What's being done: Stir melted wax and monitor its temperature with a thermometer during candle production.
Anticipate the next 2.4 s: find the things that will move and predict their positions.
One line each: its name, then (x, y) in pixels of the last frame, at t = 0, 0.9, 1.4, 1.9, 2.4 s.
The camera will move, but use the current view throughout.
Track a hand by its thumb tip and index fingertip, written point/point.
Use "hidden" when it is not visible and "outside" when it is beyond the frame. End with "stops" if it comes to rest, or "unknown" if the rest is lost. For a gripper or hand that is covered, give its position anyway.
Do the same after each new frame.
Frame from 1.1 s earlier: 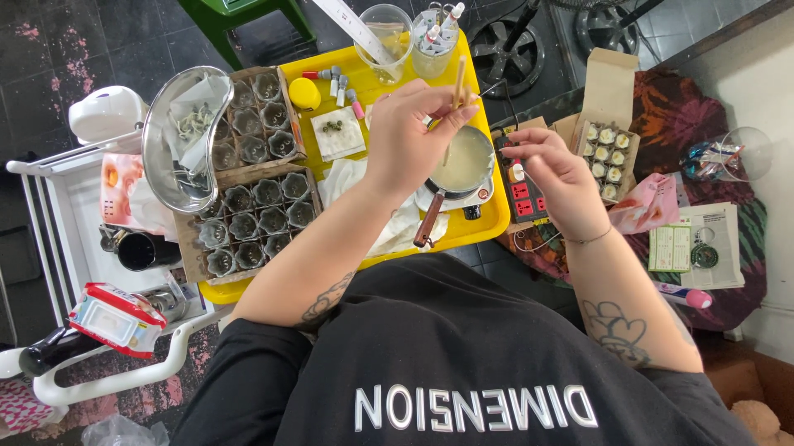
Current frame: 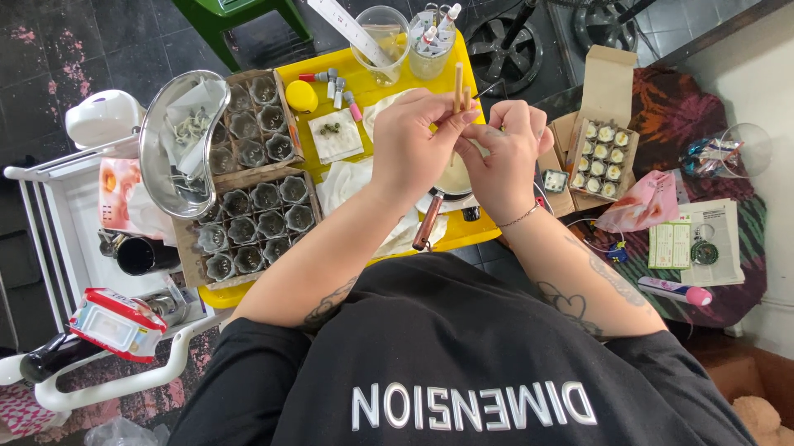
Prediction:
left hand: (471, 113)/(467, 107) (478, 112)/(475, 102) (483, 100)/(480, 89) (481, 94)/(481, 83) (470, 98)/(469, 87)
right hand: (453, 144)/(463, 132) (454, 160)/(456, 148) (453, 170)/(456, 161) (465, 179)/(461, 170) (463, 180)/(485, 145)

